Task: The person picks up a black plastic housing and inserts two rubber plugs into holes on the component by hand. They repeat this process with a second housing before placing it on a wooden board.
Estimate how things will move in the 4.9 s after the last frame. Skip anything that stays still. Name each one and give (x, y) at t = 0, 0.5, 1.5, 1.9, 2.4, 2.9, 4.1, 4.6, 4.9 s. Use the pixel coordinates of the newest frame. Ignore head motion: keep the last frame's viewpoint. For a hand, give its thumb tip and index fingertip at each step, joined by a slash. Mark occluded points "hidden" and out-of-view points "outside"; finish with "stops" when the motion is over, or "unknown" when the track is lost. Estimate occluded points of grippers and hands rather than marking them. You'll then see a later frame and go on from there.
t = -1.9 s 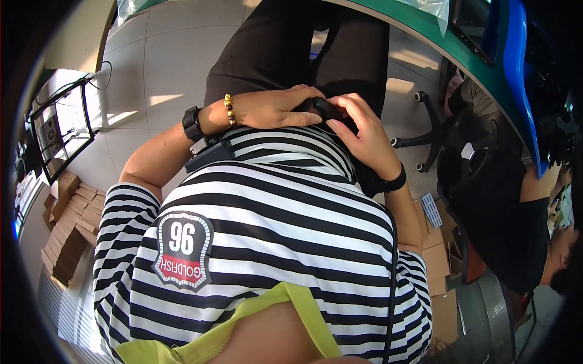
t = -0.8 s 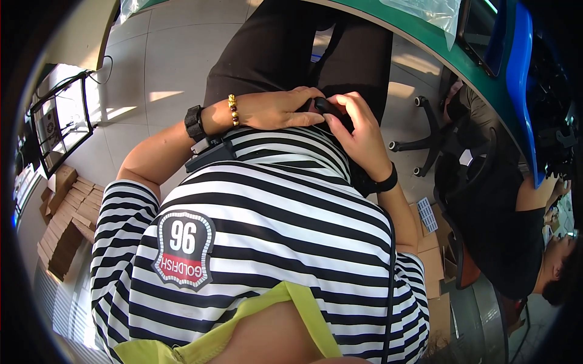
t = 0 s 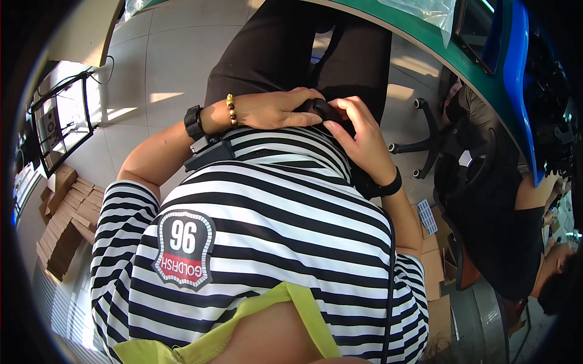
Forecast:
right hand: (330, 121)/(333, 105) (330, 121)/(334, 103) (329, 123)/(332, 106) (333, 75)/(333, 72) (335, 62)/(331, 61) (338, 56)/(338, 64) (346, 57)/(344, 67) (547, 144)/(545, 144) unknown

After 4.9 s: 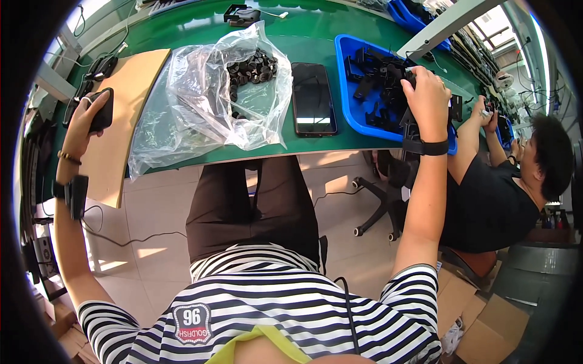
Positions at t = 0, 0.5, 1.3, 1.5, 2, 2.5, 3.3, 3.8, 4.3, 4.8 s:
black plastic housing with white cable: (100, 110) (220, 220) (227, 204) (238, 198) (233, 213) (234, 215) (232, 211) (228, 210) stops
black mounting bracket: (410, 78) (430, 85) (260, 208) (263, 200) (255, 219) (256, 222) (255, 218) hidden hidden hidden
small round black plug: hidden hidden hidden hidden hidden hidden (276, 103) (255, 200) (237, 208) (237, 206)
left hand: (108, 99)/(107, 100) (222, 229)/(226, 205) (239, 207)/(242, 187) (248, 202)/(247, 190) (245, 214)/(250, 206) (248, 220)/(248, 208) (248, 220)/(246, 205) unknown
right hand: (408, 79)/(420, 72) (424, 83)/(420, 69) (261, 214)/(257, 198) (265, 212)/(262, 196) (274, 213)/(274, 200) (267, 73)/(258, 56) (277, 104)/(270, 98) (257, 207)/(251, 202) (242, 211)/(235, 202) (238, 211)/(236, 203)

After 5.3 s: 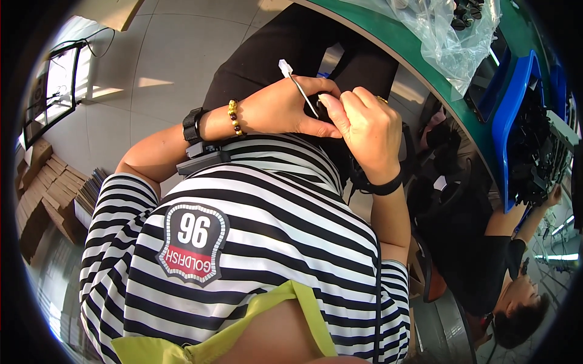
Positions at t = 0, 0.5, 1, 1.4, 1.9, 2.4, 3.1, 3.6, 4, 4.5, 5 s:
small round black plug: (336, 106) (336, 109) (344, 110) (336, 112) (337, 115) (338, 118) (346, 121) (343, 118) (345, 118) (346, 115) hidden
right hand: (322, 103)/(345, 105) (326, 111)/(343, 108) (334, 112)/(350, 106) (328, 116)/(345, 111) (329, 110)/(350, 118) (341, 124)/(344, 111) (333, 123)/(356, 125) (338, 124)/(354, 119) (342, 124)/(356, 115) (336, 113)/(350, 100) (335, 109)/(348, 96)

